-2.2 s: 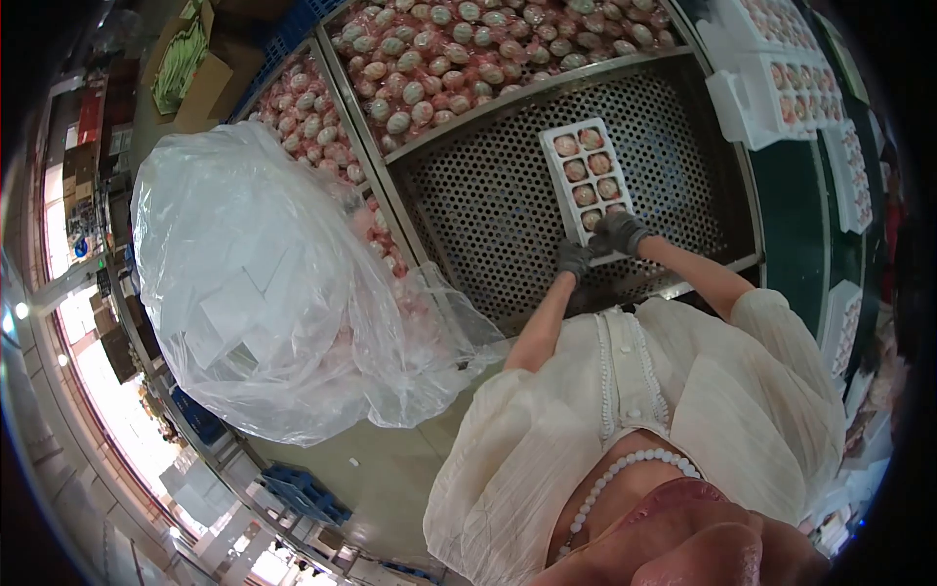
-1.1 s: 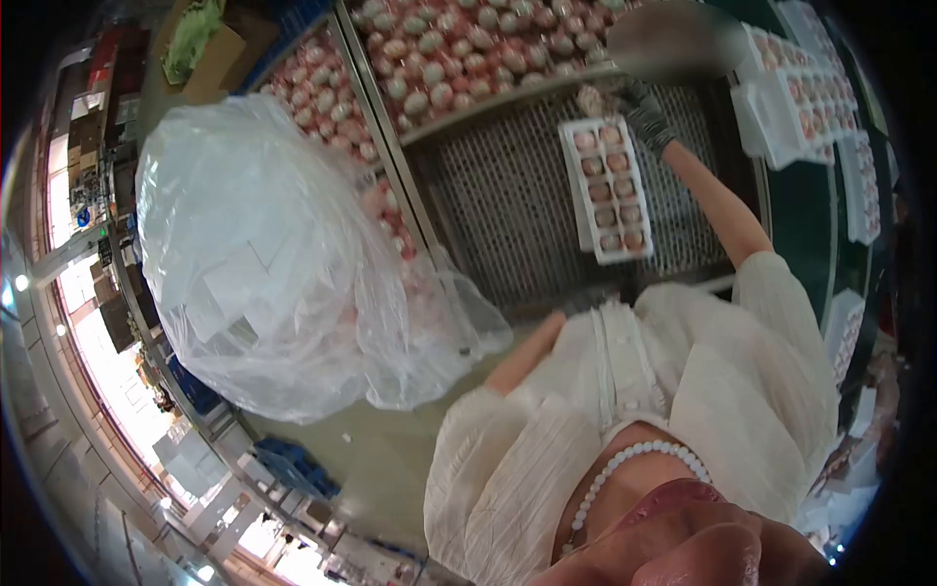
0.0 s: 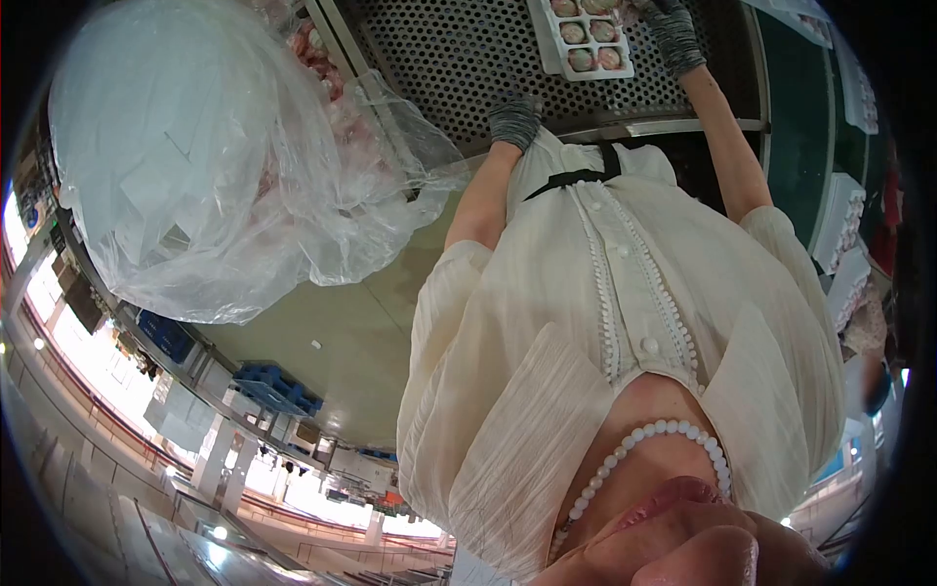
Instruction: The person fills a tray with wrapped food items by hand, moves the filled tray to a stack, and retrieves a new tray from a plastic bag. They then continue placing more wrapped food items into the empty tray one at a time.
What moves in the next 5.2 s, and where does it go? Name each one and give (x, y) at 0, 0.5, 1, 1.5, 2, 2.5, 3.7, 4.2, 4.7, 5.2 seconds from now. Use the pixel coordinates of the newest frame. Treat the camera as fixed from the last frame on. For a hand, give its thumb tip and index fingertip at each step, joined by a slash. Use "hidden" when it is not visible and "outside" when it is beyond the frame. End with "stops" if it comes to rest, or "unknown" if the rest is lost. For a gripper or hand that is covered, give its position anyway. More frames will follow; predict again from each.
white foam tray of wrapped eggs: (589, 26) (589, 26) (589, 26) (580, 20) (572, 3) (571, 10) (625, 36) (777, 107) (812, 94) (804, 57)
egg in red plastic wrap: (600, 4) (599, 16) (598, 13) (589, 41) (597, 70) (608, 88) (688, 80) (785, 168) (819, 134) (809, 108)
left hand: (538, 107)/(531, 106) (603, 141)/(582, 144) (597, 119)/(583, 112) (547, 39)/(553, 37) (588, 47)/(586, 46) (585, 77)/(584, 74) (591, 37)/(585, 38) (761, 73)/(747, 72) (770, 41)/(768, 44) (775, 46)/(775, 50)
right hand: outside (620, 17)/(623, 15) (620, 14)/(621, 12) (625, 35)/(617, 26) (610, 43)/(608, 38) (602, 95)/(614, 78) (706, 79)/(681, 65) (798, 181)/(788, 155) (828, 133)/(820, 117) (818, 105)/(809, 90)

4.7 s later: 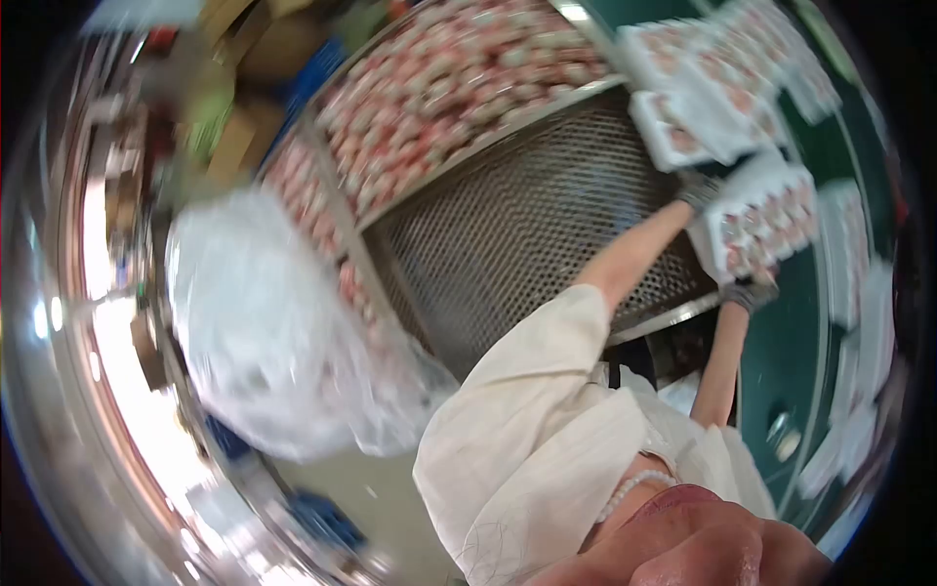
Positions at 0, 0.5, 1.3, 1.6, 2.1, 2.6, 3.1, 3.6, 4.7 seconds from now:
white foam tray of wrapped eggs: (761, 223) (738, 187) (724, 121) (722, 129) stops
egg in red plastic wrap: (763, 277) (769, 236) (717, 234) (694, 234) (585, 253) (608, 268) (551, 279) (581, 266) (568, 285)
white foam compartment tray: hidden hidden hidden hidden hidden (240, 346) (221, 400) (519, 282) (540, 277)
white foam tray lid: hidden hidden hidden hidden hidden (245, 352) (233, 410) (501, 264) (517, 253)
left hand: (713, 188)/(714, 189) (699, 206)/(704, 208) (659, 132)/(658, 133) (435, 254)/(436, 249) (246, 373)/(268, 371) (236, 361)/(244, 350) (280, 393)/(268, 418) (507, 339)/(479, 311) (510, 307)/(494, 288)
right hand: (769, 271)/(765, 253) (776, 226)/(767, 211) (744, 143)/(734, 136) (700, 222)/(690, 212) (588, 240)/(578, 236) (622, 261)/(607, 262) (543, 270)/(555, 270) (585, 257)/(585, 252) (567, 273)/(566, 276)

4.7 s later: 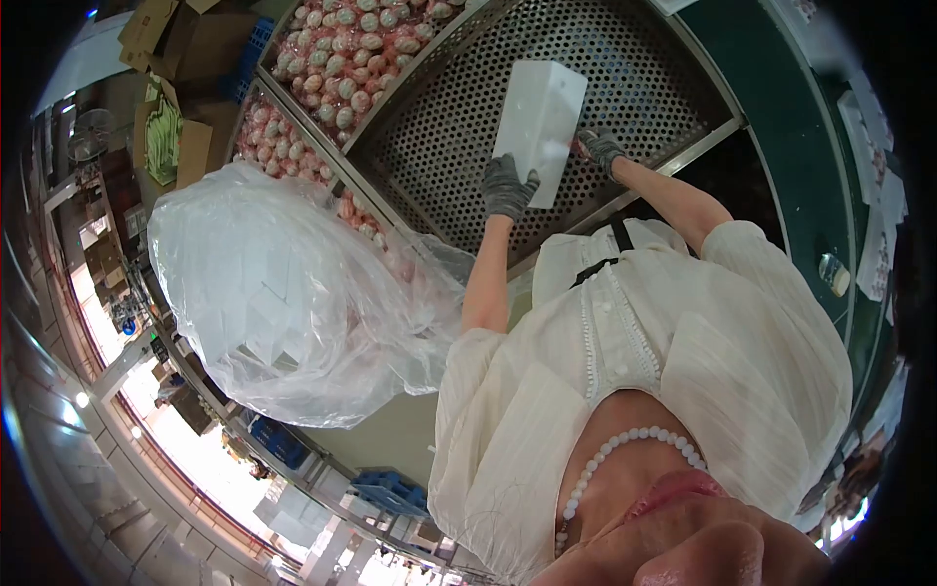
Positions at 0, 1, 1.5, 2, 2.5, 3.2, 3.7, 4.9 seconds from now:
egg in red plastic wrap: (583, 146) (587, 159) (564, 142) (489, 139) (577, 116) (547, 87) (529, 74) (523, 79)
white foam compartment tray: (553, 135) (544, 137) (533, 130) (456, 129) (545, 130) stops
white foam tray lid: (520, 125) (476, 120) (459, 126) (459, 126) (542, 142) (540, 155) stops
left hand: (530, 175)/(507, 160) (457, 158)/(445, 145) (522, 160)/(508, 155) (444, 131)/(425, 144) (531, 140)/(517, 156) (522, 85)/(533, 84) (508, 75)/(512, 78) (524, 88)/(518, 81)
right hand: (577, 133)/(577, 138) (586, 164)/(584, 153) (556, 141)/(559, 131) (482, 137)/(488, 130) (567, 117)/(572, 106) (553, 94)/(555, 74) (529, 78)/(534, 62) (527, 83)/(528, 69)

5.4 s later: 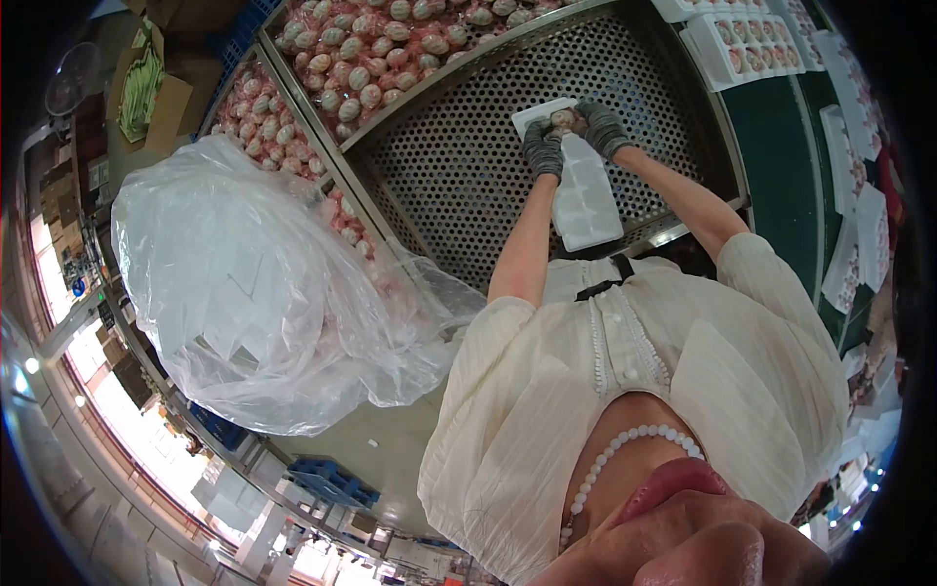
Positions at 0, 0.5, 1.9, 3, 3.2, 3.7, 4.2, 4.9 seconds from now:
egg in red plastic wrap: (564, 120) (560, 131) (554, 144) (566, 133) (568, 133) (571, 136) (569, 140) (544, 140)
white foam compartment tray: (572, 174) (572, 174) (562, 191) (574, 184) (580, 184) stops
left hand: (556, 131)/(550, 125) (556, 136)/(548, 129) (549, 153)/(548, 144) (555, 141)/(547, 134) (561, 141)/(558, 137) (565, 141)/(560, 138) (564, 143)/(561, 140) (557, 146)/(547, 133)
right hand: (574, 128)/(578, 111) (571, 136)/(575, 129) (561, 140)/(568, 134) (574, 130)/(572, 125) (577, 129)/(576, 125) (579, 137)/(585, 128) (572, 163)/(585, 134) (559, 158)/(550, 129)

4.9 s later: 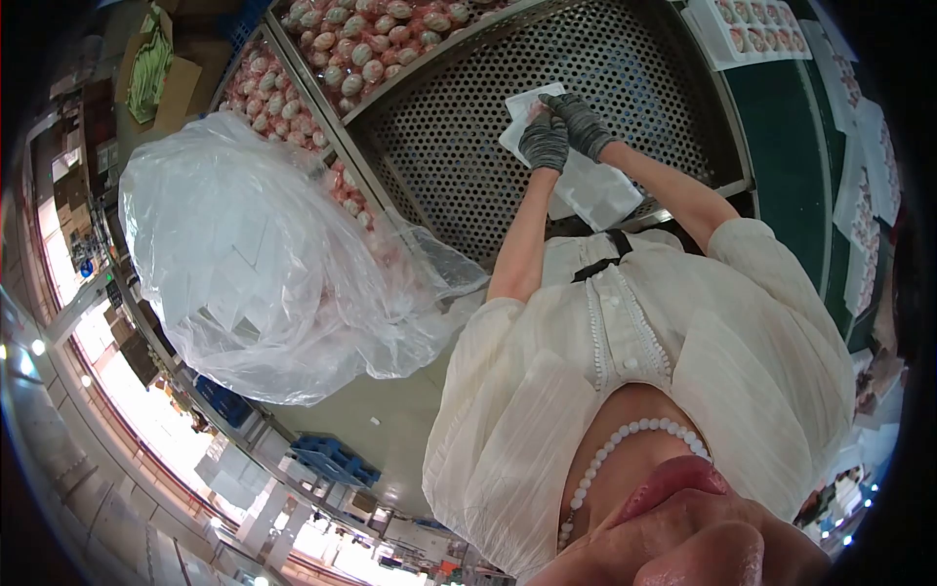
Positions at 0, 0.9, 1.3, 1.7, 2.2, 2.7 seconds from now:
left hand: (554, 117)/(545, 105) (534, 117)/(530, 111) (533, 121)/(529, 119) (537, 122)/(529, 119) (518, 132)/(518, 125) (537, 131)/(536, 120)
right hand: (556, 130)/(547, 101) (540, 119)/(548, 103) stops

